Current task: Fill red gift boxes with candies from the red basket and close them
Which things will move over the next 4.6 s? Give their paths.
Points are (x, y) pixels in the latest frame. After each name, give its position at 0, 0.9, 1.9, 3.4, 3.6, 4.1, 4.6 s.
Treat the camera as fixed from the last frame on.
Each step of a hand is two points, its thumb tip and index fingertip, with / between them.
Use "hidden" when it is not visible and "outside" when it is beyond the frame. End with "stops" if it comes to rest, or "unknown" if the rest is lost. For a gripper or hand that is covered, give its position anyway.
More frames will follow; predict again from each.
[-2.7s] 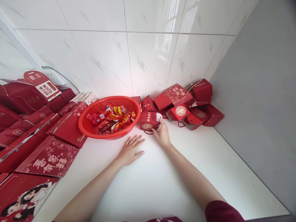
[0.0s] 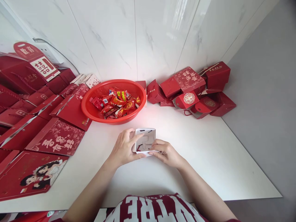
left hand: (146, 157)/(143, 135) (148, 153)/(140, 128) (107, 135)/(106, 119) (112, 122)/(114, 116) (115, 115)/(116, 109) (116, 99)/(118, 107) (118, 121)/(115, 123)
right hand: (151, 153)/(151, 155) (144, 130)/(139, 128) (171, 134)/(167, 129) (162, 140)/(158, 142) stops

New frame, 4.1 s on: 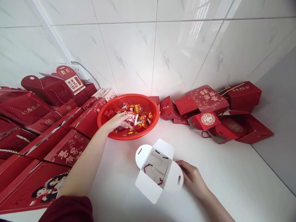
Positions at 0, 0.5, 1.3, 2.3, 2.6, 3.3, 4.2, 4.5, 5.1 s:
red gift box with white inside and rounded flaps: (157, 168) (157, 169) (157, 169) (158, 169) (158, 169) (157, 168) (165, 169) (165, 165) (165, 163)
red candy packet with gold lettering: hidden hidden (152, 152) (156, 173) stops
left hand: (131, 115)/(132, 121) (131, 137)/(128, 137) (149, 145)/(155, 143) (141, 123)/(141, 128) (143, 128)/(144, 126) unknown
right hand: (178, 166)/(172, 166) (178, 166)/(173, 168) (179, 166)/(172, 165) (180, 168)/(173, 167) (179, 168)/(172, 166) (179, 167)/(173, 166) (160, 138)/(155, 139) (149, 138)/(145, 141) (137, 128)/(138, 127)

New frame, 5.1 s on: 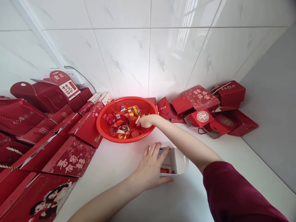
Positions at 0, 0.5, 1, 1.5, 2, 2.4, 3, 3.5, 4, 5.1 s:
bunch of red and gold wrapped candies: hidden hidden (134, 132) (133, 126) (134, 122) (150, 121) (146, 123) hidden hidden hidden
left hand: (174, 183)/(170, 147) (173, 180)/(168, 146) (173, 180)/(168, 147) (175, 181)/(168, 147) (174, 183)/(169, 148) (151, 136)/(149, 136) (143, 123)/(141, 123) (130, 132)/(129, 119) (129, 145)/(129, 144) (150, 129)/(149, 130)
right hand: (138, 130)/(138, 128) (141, 139)/(133, 135) (134, 138)/(134, 137) (133, 130)/(135, 129) (133, 124)/(137, 122) (147, 118)/(150, 122) (145, 120)/(147, 123) (138, 111)/(138, 113) (134, 114)/(135, 113) (150, 126)/(149, 127)

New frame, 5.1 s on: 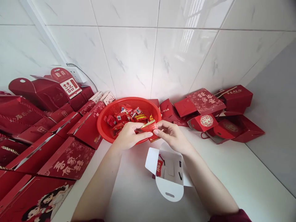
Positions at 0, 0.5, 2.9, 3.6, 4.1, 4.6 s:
red gift box with white inside and rounded flaps: (169, 170) (169, 170) (169, 170) (169, 170) (169, 170) (154, 166)
red candy packet with gold edge: (149, 126) (156, 129) (148, 171) stops
small red wrapped candy: hidden hidden hidden (133, 116) (139, 140) (158, 162)
left hand: (154, 133)/(152, 134) (160, 133)/(159, 134) (155, 159)/(154, 157) (147, 150)/(140, 157) (133, 142)/(130, 150) (145, 184)/(145, 157)
right hand: (154, 130)/(152, 130) (162, 133)/(162, 135) (133, 118)/(133, 116) (135, 119)/(135, 117) (144, 139)/(134, 136) (174, 182)/(172, 155)

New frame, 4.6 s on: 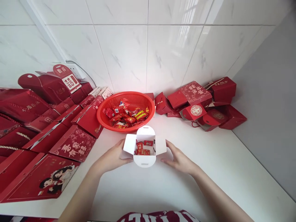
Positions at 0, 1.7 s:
red gift box with white inside and rounded flaps: (145, 147) (139, 163)
left hand: (137, 159)/(138, 140) (149, 169)/(149, 147)
right hand: (163, 159)/(162, 138) (150, 173)/(143, 160)

